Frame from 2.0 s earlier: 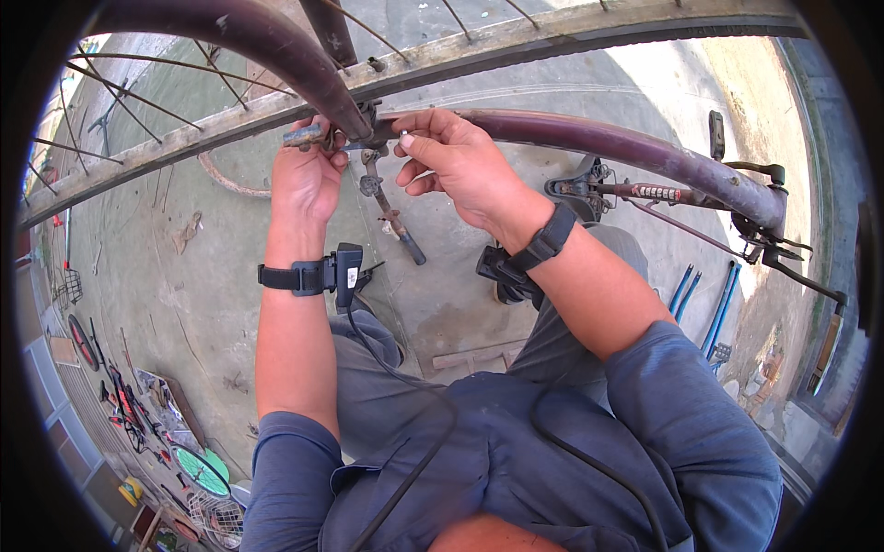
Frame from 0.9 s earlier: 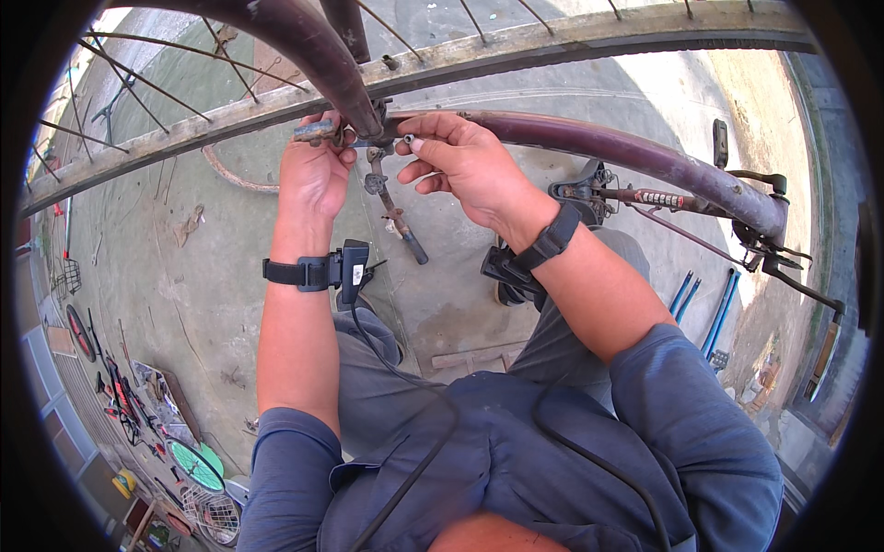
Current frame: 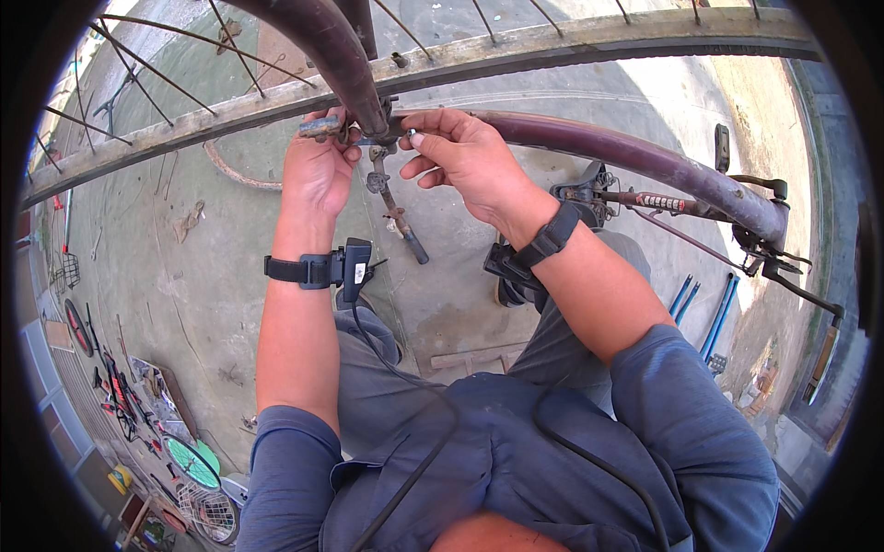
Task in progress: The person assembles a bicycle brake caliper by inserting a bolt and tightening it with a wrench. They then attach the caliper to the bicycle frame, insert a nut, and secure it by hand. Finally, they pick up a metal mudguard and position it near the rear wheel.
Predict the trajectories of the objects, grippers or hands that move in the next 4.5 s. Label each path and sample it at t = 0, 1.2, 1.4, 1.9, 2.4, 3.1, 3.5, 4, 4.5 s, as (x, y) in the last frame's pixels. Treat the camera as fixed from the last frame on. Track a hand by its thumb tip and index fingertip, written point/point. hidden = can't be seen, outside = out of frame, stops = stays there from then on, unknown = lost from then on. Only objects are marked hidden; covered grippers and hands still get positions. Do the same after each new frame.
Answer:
rusty curved metal mudguard with wire stays: (226, 170) (226, 170) (226, 170) (226, 170) (226, 170) (226, 170) (198, 224) (131, 299) (196, 392)
left hand: (335, 110)/(333, 110) (325, 117)/(333, 110) (310, 123)/(321, 115) (164, 211)/(165, 208) (145, 279)/(146, 268) (151, 340)/(152, 324) (152, 325)/(155, 310) (168, 297)/(174, 291) (185, 296)/(200, 292)
right hand: (415, 136)/(405, 126) (417, 135)/(407, 125) (421, 134)/(412, 124) (415, 174)/(400, 172) (352, 211)/(351, 200) (359, 177)/(355, 157) (336, 179)/(336, 178) (284, 232)/(283, 221) (355, 315)/(354, 307)

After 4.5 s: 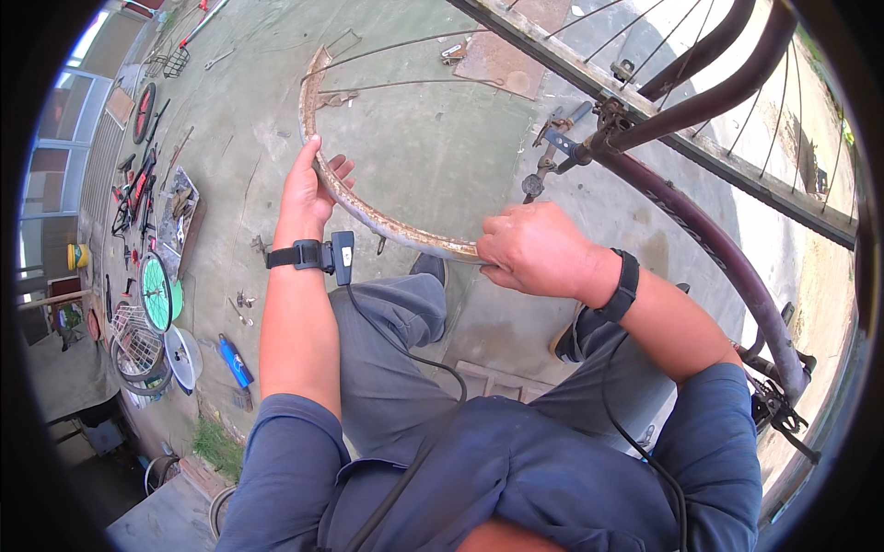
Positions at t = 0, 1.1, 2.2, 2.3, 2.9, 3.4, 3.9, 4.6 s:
rusty curved metal mudguard with wire stays: (348, 201) (430, 337) (506, 341) (539, 347) (502, 368) (559, 425) (605, 448) (645, 491)
left hand: (320, 141)/(328, 152) (305, 239)/(309, 236) (340, 273)/(353, 269) (368, 285)/(390, 279) (484, 334)/(494, 348) (536, 390)/(543, 371) (570, 376)/(567, 369) (609, 382)/(605, 366)
right hand: (496, 263)/(502, 257) (583, 325)/(606, 305) (668, 312)/(628, 291) (683, 331)/(639, 304) (515, 355)/(493, 306) (532, 328)/(516, 304) (591, 353)/(583, 315) (596, 395)/(624, 319)

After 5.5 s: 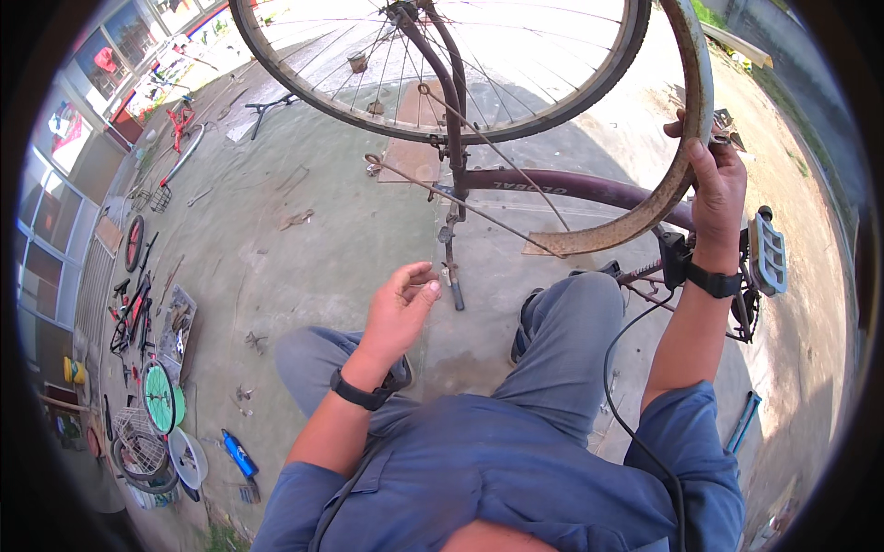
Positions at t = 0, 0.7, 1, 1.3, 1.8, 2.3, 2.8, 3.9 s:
rusty curved metal mudguard with wire stays: (698, 117) (693, 129) (677, 123) (639, 107) (631, 87) (564, 140) (489, 156) (432, 269)
thin metal bolt: (434, 280) (433, 295) (435, 298) (434, 298) (428, 300) hidden hidden hidden
left hand: (437, 285)/(430, 267) (426, 291)/(422, 274) (425, 293)/(420, 276) (425, 294)/(420, 277) (416, 296)/(408, 281) (401, 331)/(435, 286) (449, 336)/(460, 299) (365, 228)/(374, 207)
right hand: (690, 140)/(680, 115) (690, 130)/(680, 105) (671, 128)/(660, 101) (625, 123)/(628, 90) (625, 95)/(614, 87) (585, 90)/(549, 97) (496, 124)/(475, 125) (501, 277)/(466, 271)

